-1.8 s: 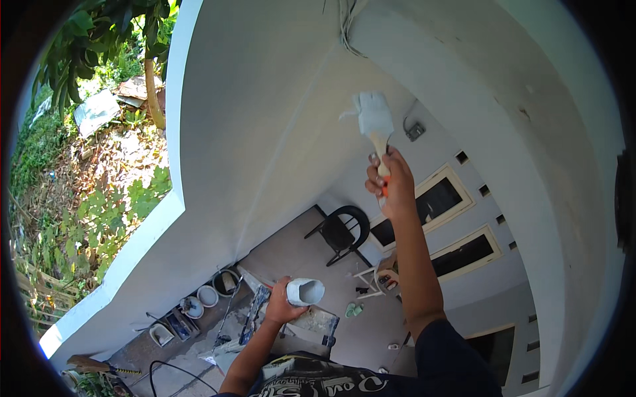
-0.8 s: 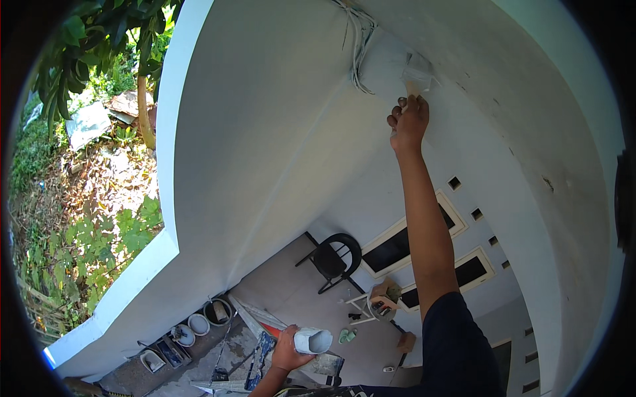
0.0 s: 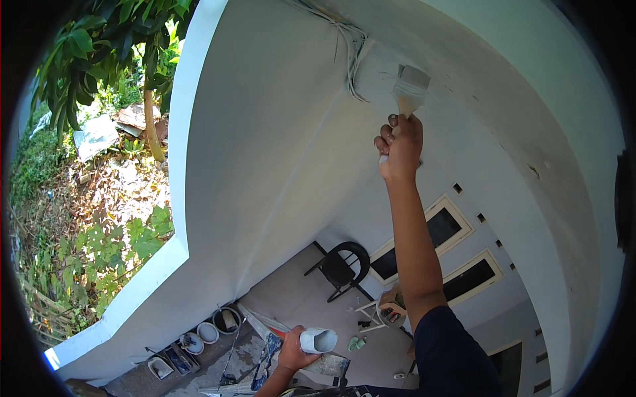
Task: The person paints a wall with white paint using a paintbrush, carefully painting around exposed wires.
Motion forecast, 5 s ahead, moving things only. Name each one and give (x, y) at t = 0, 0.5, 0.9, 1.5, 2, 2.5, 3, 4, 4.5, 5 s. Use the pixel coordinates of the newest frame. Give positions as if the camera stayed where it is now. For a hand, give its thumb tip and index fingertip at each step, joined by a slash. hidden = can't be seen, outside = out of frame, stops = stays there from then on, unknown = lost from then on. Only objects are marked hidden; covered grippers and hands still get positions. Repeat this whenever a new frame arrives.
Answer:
paintbrush with wooden handle: (406, 105) (406, 102) (393, 106) (387, 105) (359, 78) (372, 77) (316, 99) (235, 229) (366, 328) (340, 352)
right hand: (401, 112)/(404, 111) (396, 107)/(399, 107) (384, 117)/(390, 112) (372, 108)/(378, 107) (341, 101)/(351, 101) (342, 88)/(362, 89) (299, 123)/(312, 118) (241, 275)/(247, 254) (373, 340)/(374, 335) (350, 358)/(352, 349)

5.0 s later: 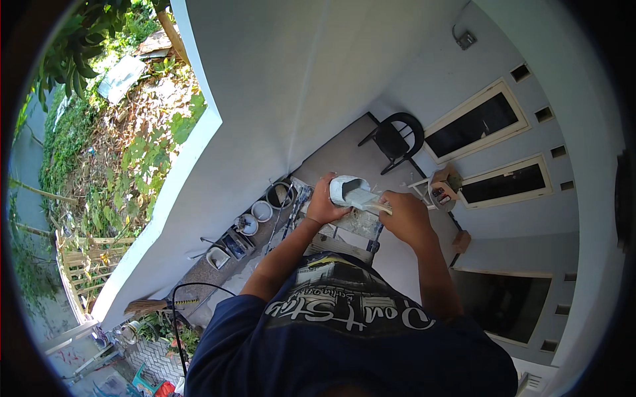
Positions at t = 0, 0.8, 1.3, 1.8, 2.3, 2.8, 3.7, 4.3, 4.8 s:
paintbrush with wooden handle: (372, 204) (375, 208) (372, 186) (382, 192) (377, 208) (380, 217) (402, 221) (420, 175) outside
right hand: (382, 213)/(385, 203) (389, 219)/(391, 208) (386, 193)/(387, 181) (398, 203)/(400, 193) (389, 219)/(391, 209) (390, 229)/(393, 218) (415, 234)/(409, 225) (435, 189)/(411, 183) (435, 3)/(431, 5)

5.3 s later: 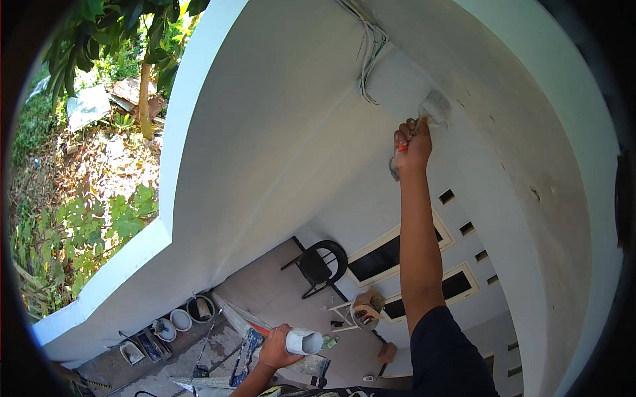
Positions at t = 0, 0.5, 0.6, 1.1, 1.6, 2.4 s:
paintbrush with wooden handle: (424, 118) (431, 121) (440, 110) (437, 109) (433, 125) (437, 109)
right hand: (423, 117)/(415, 124) (428, 118)/(427, 124) (437, 107)/(435, 113) (431, 108)/(430, 115) (425, 121)/(424, 128) (424, 108)/(427, 118)

